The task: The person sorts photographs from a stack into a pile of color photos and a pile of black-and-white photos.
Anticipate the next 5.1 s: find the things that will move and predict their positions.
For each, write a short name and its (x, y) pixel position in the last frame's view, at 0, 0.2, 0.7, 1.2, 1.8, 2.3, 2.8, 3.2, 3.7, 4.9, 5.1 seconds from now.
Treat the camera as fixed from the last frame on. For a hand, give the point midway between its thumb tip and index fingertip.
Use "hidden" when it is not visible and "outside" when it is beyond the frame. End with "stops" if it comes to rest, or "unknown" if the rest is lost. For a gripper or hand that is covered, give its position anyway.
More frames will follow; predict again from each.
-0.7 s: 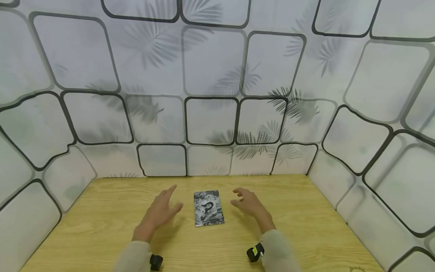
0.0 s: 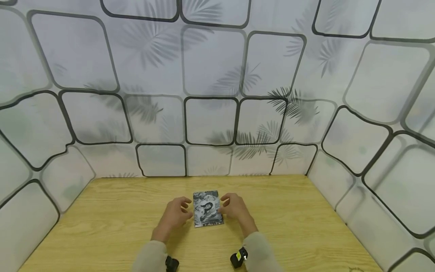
black-and-white photo of a dark-haired woman: (208, 209) (208, 209) (207, 209) (207, 209) (208, 205) (201, 204) (195, 207) (192, 208) (184, 207) (167, 209) (165, 210)
left hand: (192, 207) (193, 209) (197, 212) (196, 214) (195, 204) (190, 202) (185, 206) (182, 206) (174, 206) (157, 208) (154, 210)
right hand: (220, 205) (219, 207) (220, 210) (219, 213) (219, 209) (213, 204) (207, 205) (205, 206) (197, 205) (181, 206) (180, 208)

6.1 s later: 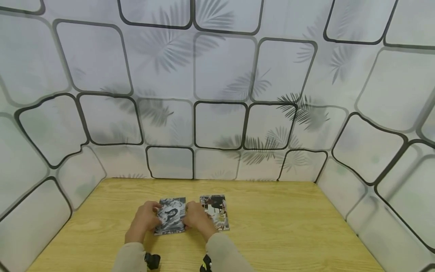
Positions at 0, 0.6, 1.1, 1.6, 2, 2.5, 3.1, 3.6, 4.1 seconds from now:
left hand: (161, 214) (160, 213) (156, 213) (157, 212) (169, 207) (181, 204) (192, 207) (199, 211) (200, 217)
right hand: (184, 216) (184, 220) (182, 221) (180, 215) (185, 212) (195, 207) (210, 206) (220, 209) (223, 211)

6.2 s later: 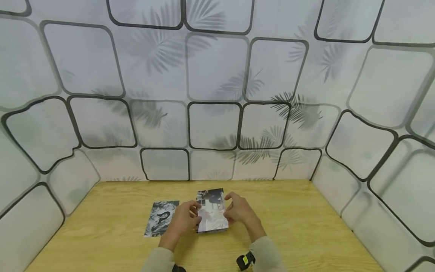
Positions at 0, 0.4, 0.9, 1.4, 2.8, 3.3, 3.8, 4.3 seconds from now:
color photo of a person in white: (212, 210) (213, 210) (220, 213) (228, 211) (249, 208) (251, 210) stops
left hand: (202, 213) (203, 213) (209, 216) (217, 214) (239, 209) (241, 210) stops
right hand: (224, 207) (225, 207) (231, 211) (239, 209) (260, 207) (262, 208) (264, 211) (263, 213)

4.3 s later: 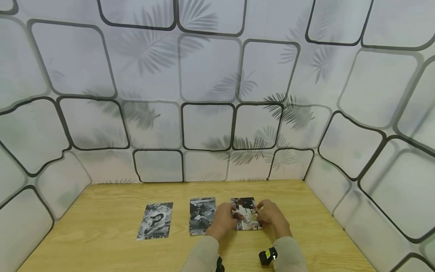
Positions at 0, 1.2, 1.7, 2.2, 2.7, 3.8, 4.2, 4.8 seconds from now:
black-and-white photo with dark gray figures: (203, 215) (203, 215) (203, 215) (203, 215) (204, 216) (202, 213) (200, 211) (193, 212)
left hand: (236, 213) (209, 209) (196, 211) (195, 214) (194, 216) (193, 212) (191, 211) (183, 213)
right hand: (257, 213) (233, 207) (223, 212) (219, 213) (216, 215) (214, 216) (212, 214) (205, 211)

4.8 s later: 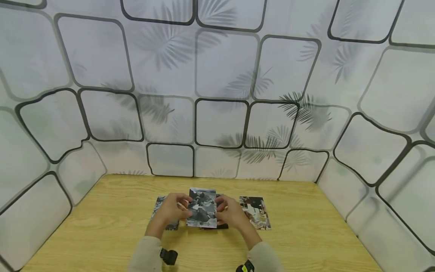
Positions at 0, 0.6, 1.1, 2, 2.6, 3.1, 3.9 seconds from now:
black-and-white photo with dark gray figures: (203, 208) (192, 206) (180, 205) (167, 210) stops
left hand: (193, 208) (182, 207) (170, 206) (157, 209) stops
right hand: (214, 208) (204, 207) (191, 206) (179, 210) (179, 213) stops

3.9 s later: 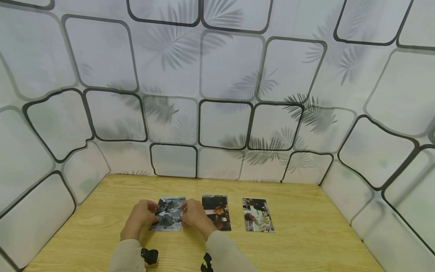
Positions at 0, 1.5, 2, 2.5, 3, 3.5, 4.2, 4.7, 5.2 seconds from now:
dark color photo with an orange spot: (215, 212) (215, 212) (215, 212) (216, 213) (217, 211) (220, 212) (225, 214) (225, 214) (229, 214)
left hand: (159, 213) (198, 210) (203, 213) (205, 215) (208, 214) (210, 214) (215, 216) (216, 216) (219, 216)
right hand: (181, 215) (216, 208) (221, 211) (223, 214) (226, 211) (229, 210) (235, 212) (235, 212) (239, 212)

